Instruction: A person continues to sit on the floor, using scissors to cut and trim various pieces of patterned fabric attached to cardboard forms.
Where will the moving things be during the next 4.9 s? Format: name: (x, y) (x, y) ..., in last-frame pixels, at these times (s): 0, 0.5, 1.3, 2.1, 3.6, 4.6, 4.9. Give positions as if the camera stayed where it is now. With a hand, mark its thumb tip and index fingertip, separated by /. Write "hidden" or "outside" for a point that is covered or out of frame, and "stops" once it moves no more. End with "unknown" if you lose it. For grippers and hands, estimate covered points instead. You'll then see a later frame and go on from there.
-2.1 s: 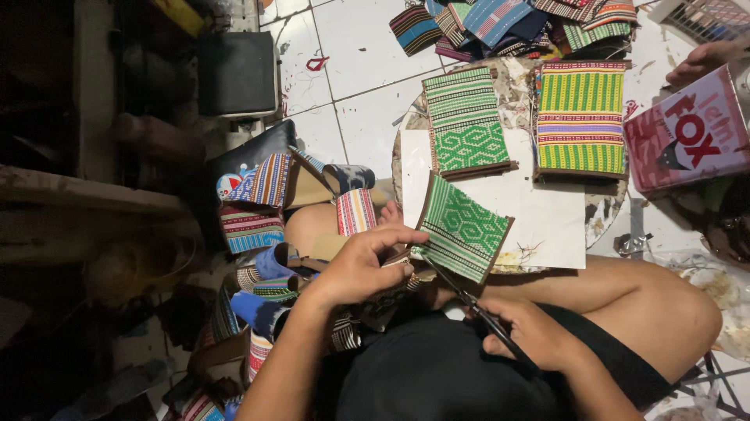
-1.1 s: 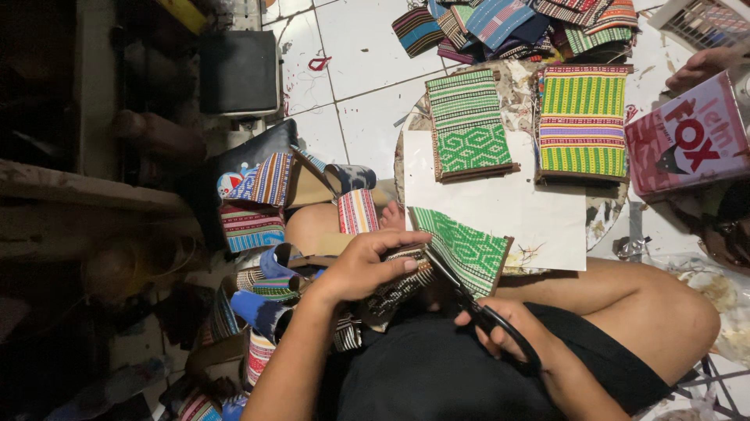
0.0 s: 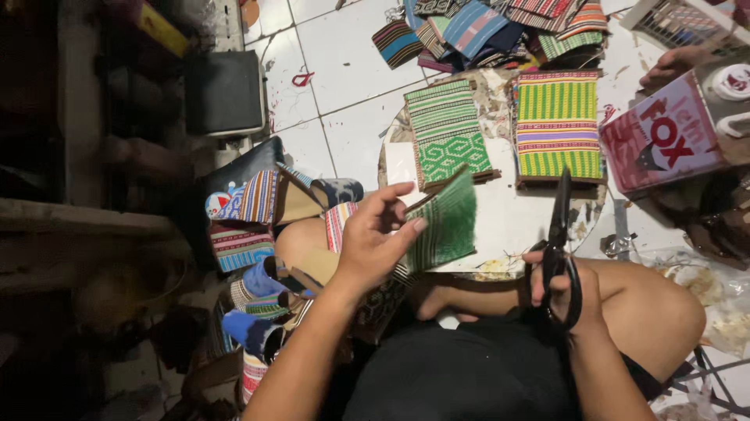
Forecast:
black scissors: (555, 251) (558, 244) (554, 245) (552, 245) (545, 253) (630, 307) (601, 235)
green patterned fabric piece: (443, 222) (462, 135) (449, 140) stops
brown and black patterned fabric piece: (377, 306) (377, 306) (377, 306) (377, 306) (387, 310) (498, 321) (485, 258)
left hand: (425, 224)/(412, 190) (437, 104)/(436, 90) (419, 99)/(411, 82) (496, 141)/(477, 92) (379, 292)/(376, 284) (460, 327)/(463, 283) (448, 263)/(450, 243)
right hand: (527, 279)/(525, 255) (565, 268)/(531, 250) (557, 267)/(528, 252) (559, 265)/(529, 252) (512, 275)/(520, 255) (553, 325)/(570, 294) (559, 255)/(577, 233)

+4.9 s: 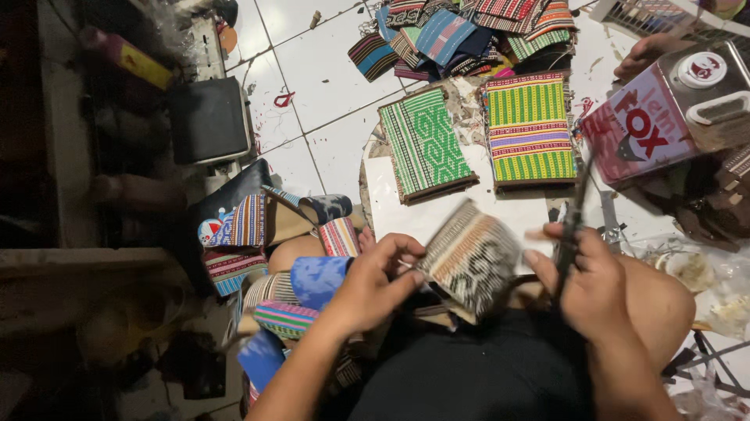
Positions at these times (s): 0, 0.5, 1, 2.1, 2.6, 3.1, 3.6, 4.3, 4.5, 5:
black scissors: (570, 234) (478, 315) (469, 311) (512, 330) (518, 261) (534, 271) (560, 254) (491, 331) (469, 325) (461, 322)
brown and black patterned fabric piece: (469, 262) (449, 246) (446, 246) (444, 245) (466, 259) (475, 280) (487, 266) (443, 233) (439, 235) (427, 246)
navy fabric piece with blue stripe: hidden hidden hidden (398, 288) (385, 239) (385, 239) (385, 239) (410, 281) (401, 272) (380, 250)
left hand: (421, 276)/(422, 256) (406, 271)/(422, 244) (409, 276)/(424, 250) (412, 277)/(418, 247) (433, 284)/(441, 270) (434, 294)/(442, 266) (433, 316)/(437, 288) (404, 283)/(414, 254) (405, 290)/(414, 259) (411, 286)/(417, 267)
right hand: (531, 257)/(547, 234) (491, 356)/(487, 339) (477, 346)/(481, 333) (499, 327)/(489, 333) (477, 300)/(486, 276) (486, 306)/(498, 308) (511, 274)/(531, 262) (492, 370)/(459, 318) (481, 365)/(462, 335) (469, 360)/(451, 330)

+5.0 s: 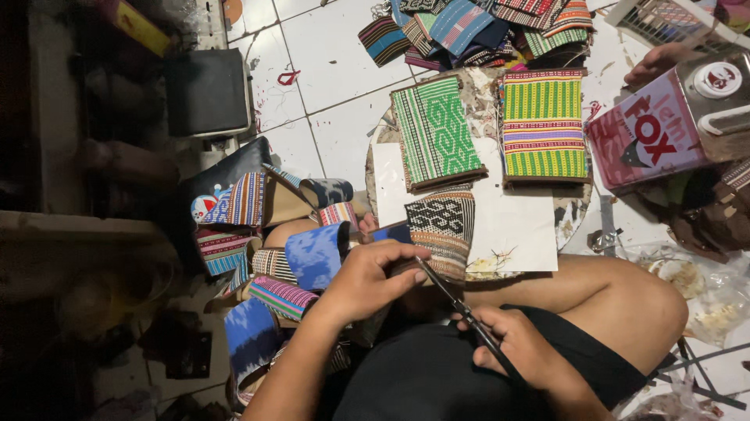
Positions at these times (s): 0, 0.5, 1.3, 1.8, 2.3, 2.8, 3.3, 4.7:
black scissors: (466, 313) (465, 313) (551, 259) (545, 233) stops
brown and black patterned fabric piece: (441, 234) (439, 235) (448, 246) (378, 133) (407, 127) (434, 131) stops
navy fabric piece with blue stripe: (393, 235) (390, 238) (403, 281) stops
left hand: (422, 274)/(428, 254) (421, 275)/(426, 257) (427, 271)/(434, 240) (360, 167)/(337, 131) (397, 140)/(377, 103) (416, 172)/(414, 144) (439, 177)/(419, 141) (497, 176)/(478, 146)
right hand: (475, 352)/(454, 322) (458, 356)/(459, 318) (552, 290)/(521, 261) (542, 246)/(518, 240) (534, 247)/(516, 241) stops

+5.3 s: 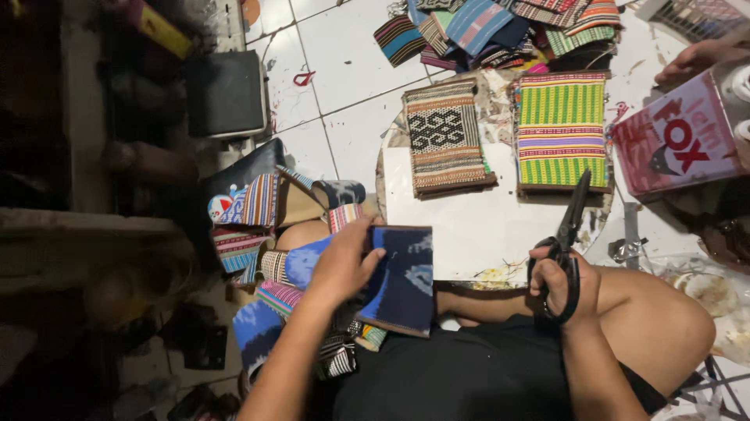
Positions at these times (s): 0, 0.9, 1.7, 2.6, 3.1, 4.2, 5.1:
black scissors: (562, 248) (517, 296) (572, 340) (537, 324) (515, 333) (510, 327) (546, 269)
navy fabric piece with blue stripe: (398, 278) (428, 350) (503, 358) (504, 262) (508, 264) (504, 265) (481, 246)
light blue patterned fabric piece: (307, 262) hidden (459, 379) (448, 325) (440, 340) (439, 338) (418, 293)
left hand: (383, 251)/(374, 218) (390, 341)/(392, 332) (443, 363)/(447, 349) (454, 286)/(467, 258) (447, 300)/(484, 266) (449, 300)/(482, 265) (391, 257)/(420, 217)
right hand: (544, 260)/(533, 254) (498, 376)/(473, 315) (578, 347)/(535, 330) (540, 365)/(523, 329) (532, 384)/(503, 338) (510, 375)/(506, 342) (516, 290)/(532, 269)

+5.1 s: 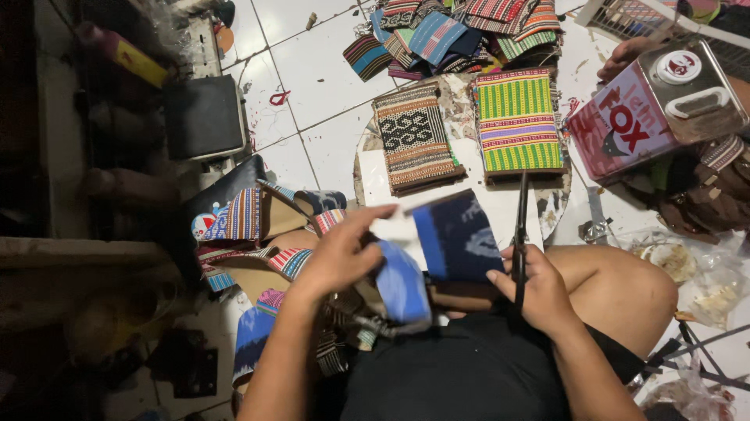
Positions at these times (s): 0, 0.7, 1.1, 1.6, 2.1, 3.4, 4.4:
black scissors: (519, 251) (616, 251) (627, 243) (506, 328) (481, 319) (518, 292) (536, 223)
navy fabric piece with blue stripe: (457, 237) (522, 276) (509, 261) (439, 225) (450, 240) (445, 253) (421, 89)
light blue patterned fabric piece: (401, 284) (429, 259) (435, 275) (440, 266) hidden (433, 320) (428, 292)
left hand: (371, 250)/(395, 209) (486, 336)/(468, 309) (465, 332)/(477, 316) (419, 276)/(429, 237) (423, 290)/(439, 250) (430, 279)/(432, 265) (402, 107)/(384, 79)
right hand: (494, 275)/(506, 254) (546, 286)/(560, 258) (549, 274)/(565, 247) (502, 356)/(491, 321) (485, 363)/(479, 320) (529, 336)/(500, 300) (532, 231)/(511, 234)

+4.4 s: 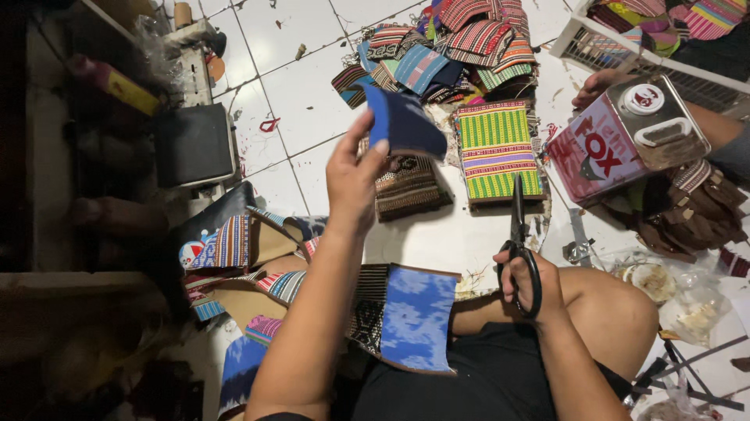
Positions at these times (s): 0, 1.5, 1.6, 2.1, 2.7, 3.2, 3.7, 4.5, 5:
black scissors: (519, 248) (516, 249) (515, 249) (515, 250) (521, 249) (520, 248) (481, 309) (442, 347) (448, 343)
navy fabric piece with blue stripe: (404, 123) (400, 164) stops
light blue patterned fabric piece: (418, 318) (418, 318) (418, 318) (418, 318) (418, 318) (416, 319) (414, 320) (406, 290) (407, 287)
black and white woven fabric piece: (369, 306) (369, 306) (369, 306) (369, 306) (369, 306) (370, 329) (360, 327) (372, 326) (373, 328)
left hand: (386, 141)/(369, 114) (392, 209)/(376, 195) (403, 215)/(382, 188) (424, 207)/(422, 175) (423, 210)/(415, 184) (388, 288)/(384, 275) (377, 280)/(373, 274) (383, 313)/(396, 279) (389, 305)/(399, 281)
right hand: (516, 256)/(496, 259) (506, 260)/(494, 262) (507, 260)/(494, 261) (506, 261)/(494, 261) (507, 260)/(497, 259) (504, 262)/(498, 259) (467, 330)/(470, 315) (453, 387)/(436, 361) (459, 386)/(443, 351)

